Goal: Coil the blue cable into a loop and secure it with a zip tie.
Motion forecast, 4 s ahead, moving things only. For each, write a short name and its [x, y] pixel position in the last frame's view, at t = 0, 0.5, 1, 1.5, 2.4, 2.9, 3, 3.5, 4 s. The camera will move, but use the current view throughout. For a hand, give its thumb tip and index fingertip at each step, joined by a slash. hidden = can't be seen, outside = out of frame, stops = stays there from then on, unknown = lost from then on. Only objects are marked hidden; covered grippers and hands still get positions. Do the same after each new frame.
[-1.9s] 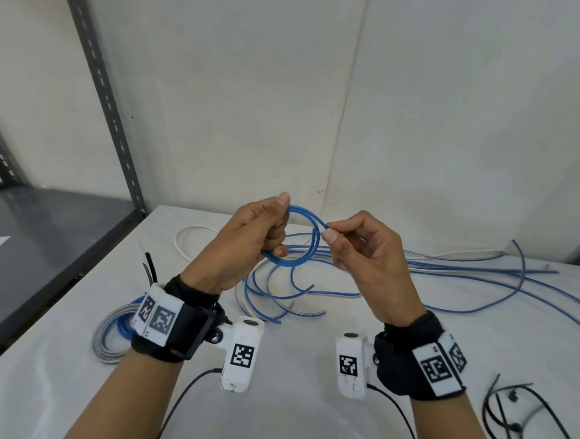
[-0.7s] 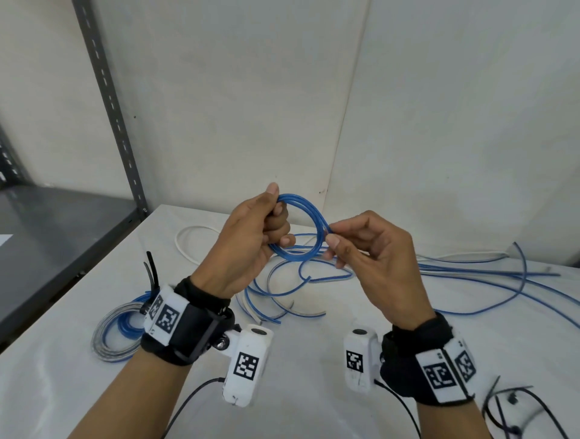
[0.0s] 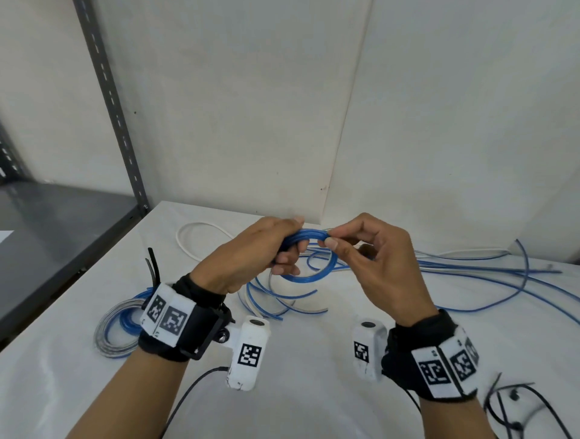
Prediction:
blue cable: [307, 256] [297, 238] [303, 221] [300, 248] [315, 261] [303, 223] [309, 224] [301, 235] [315, 250]
left hand: [300, 216]/[300, 251] [286, 192]/[281, 227] [279, 185]/[280, 216] [296, 207]/[287, 239] [323, 227]/[303, 254] [284, 184]/[276, 217] [293, 192]/[294, 224] [292, 195]/[285, 212] [310, 212]/[305, 238]
right hand: [328, 241]/[331, 242] [324, 256]/[333, 233] [335, 224]/[338, 221] [339, 238]/[340, 237] [333, 245]/[334, 241] [332, 226]/[335, 217] [334, 227]/[337, 218] [339, 228]/[334, 217] [333, 236]/[329, 230]

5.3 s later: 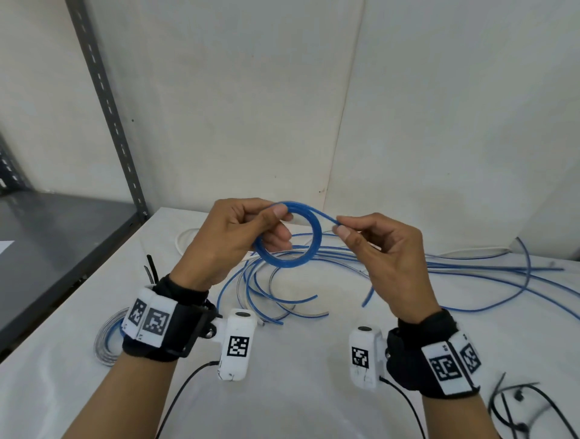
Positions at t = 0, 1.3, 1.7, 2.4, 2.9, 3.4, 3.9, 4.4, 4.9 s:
blue cable: [288, 234] [298, 229] [301, 258] [297, 228] [321, 265] [324, 269] [320, 275] [330, 280] [382, 358]
left hand: [282, 209]/[291, 218] [272, 200]/[286, 225] [297, 216]/[294, 247] [273, 192]/[275, 220] [317, 231]/[316, 252] [311, 242]/[315, 244] [311, 232]/[318, 265] [327, 241]/[320, 267] [390, 315]/[380, 345]
right hand: [341, 230]/[339, 222] [333, 230]/[333, 220] [333, 240]/[329, 233] [317, 234]/[326, 212] [334, 248]/[328, 230] [336, 251]/[337, 237] [333, 255]/[326, 235] [339, 255]/[335, 242] [486, 378]/[515, 377]

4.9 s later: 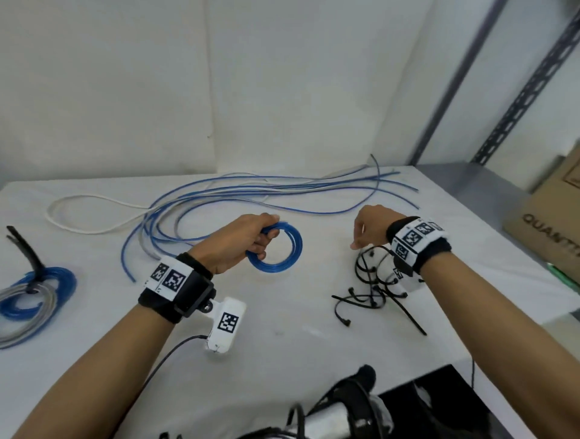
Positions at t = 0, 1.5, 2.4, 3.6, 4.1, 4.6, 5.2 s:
blue cable: [275, 248] [188, 192] [187, 187] [230, 203] [219, 189] [217, 184] [219, 190]
black zip tie: hidden [199, 162] [186, 161] [244, 162] [237, 144] [225, 138] [225, 138]
left hand: [276, 217]/[271, 238] [176, 159]/[179, 176] [180, 149]/[184, 164] [237, 182]/[235, 195] [235, 178]/[225, 191] [229, 172]/[218, 184] [226, 171]/[225, 179]
right hand: [350, 247]/[366, 240] [210, 159]/[205, 152] [206, 167]/[203, 170] [252, 143]/[249, 146] [257, 119]/[258, 118] [251, 113]/[252, 111] [235, 133]/[223, 130]

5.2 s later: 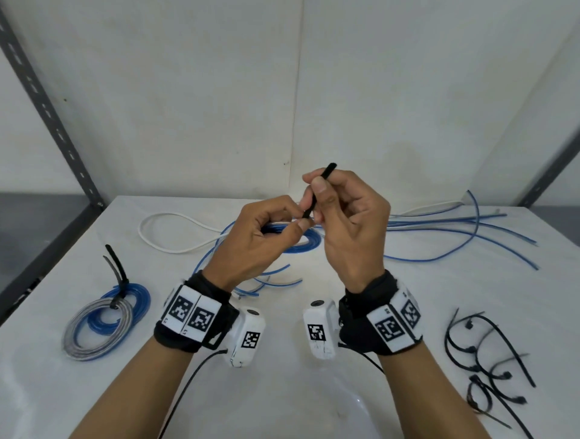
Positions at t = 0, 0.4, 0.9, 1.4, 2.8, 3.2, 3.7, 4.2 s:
blue cable: [295, 236] [290, 254] [189, 282] [83, 330] [81, 338] stops
black zip tie: [316, 195] [313, 193] [207, 231] [84, 288] stops
blue cable: hidden hidden hidden hidden [249, 215] [275, 179] [256, 99] outside
left hand: [305, 218]/[303, 225] [296, 226]/[301, 228] [195, 307]/[199, 287] [123, 386]/[101, 356] [203, 214]/[205, 215] [240, 149]/[234, 169] [224, 195]/[217, 205] [277, 168]/[287, 179]
right hand: [323, 178]/[310, 176] [316, 179]/[304, 179] [199, 203]/[195, 218] [93, 260]/[83, 271] [265, 243]/[281, 244] [292, 220]/[295, 218] [326, 150]/[326, 163] [357, 31]/[325, 65]

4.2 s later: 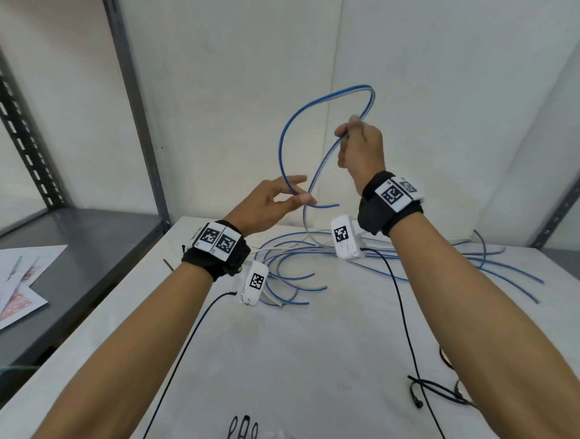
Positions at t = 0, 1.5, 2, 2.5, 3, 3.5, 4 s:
blue cable: [335, 100] [295, 195] [306, 203] [296, 254] [298, 245] [311, 249] [300, 230]
left hand: [307, 195]/[313, 202] [283, 206]/[291, 203] [297, 212]/[297, 211] [298, 244]/[303, 236] [297, 230]/[297, 226] [306, 239]/[307, 232] [291, 220]/[292, 219]
right hand: [359, 117]/[340, 136] [321, 213]/[312, 215] [326, 212]/[322, 209] [302, 243]/[298, 238] [303, 230]/[307, 226] [316, 234]/[313, 229] [318, 221]/[318, 219]

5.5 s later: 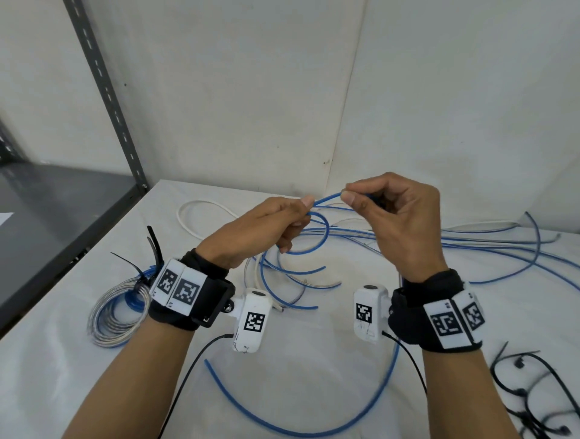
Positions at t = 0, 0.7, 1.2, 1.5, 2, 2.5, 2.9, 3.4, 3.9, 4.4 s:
blue cable: [308, 228] [296, 212] [303, 236] [292, 195] [306, 234] [290, 191] [303, 233] [297, 213] [310, 227] [307, 200]
left hand: [312, 196]/[290, 220] [288, 173]/[272, 199] [305, 194]/[291, 220] [269, 156]/[264, 186] [307, 195]/[294, 224] [264, 156]/[263, 185] [300, 189]/[298, 225] [287, 164]/[284, 203] [303, 214]/[305, 205] [287, 186]/[291, 182]
right hand: [344, 195]/[349, 189] [320, 206]/[324, 206] [323, 218]/[320, 214] [320, 200]/[320, 196] [324, 216]/[319, 212] [318, 201]/[321, 196] [319, 219]/[316, 213] [319, 210]/[324, 198] [330, 213]/[332, 205] [335, 192]/[339, 192]

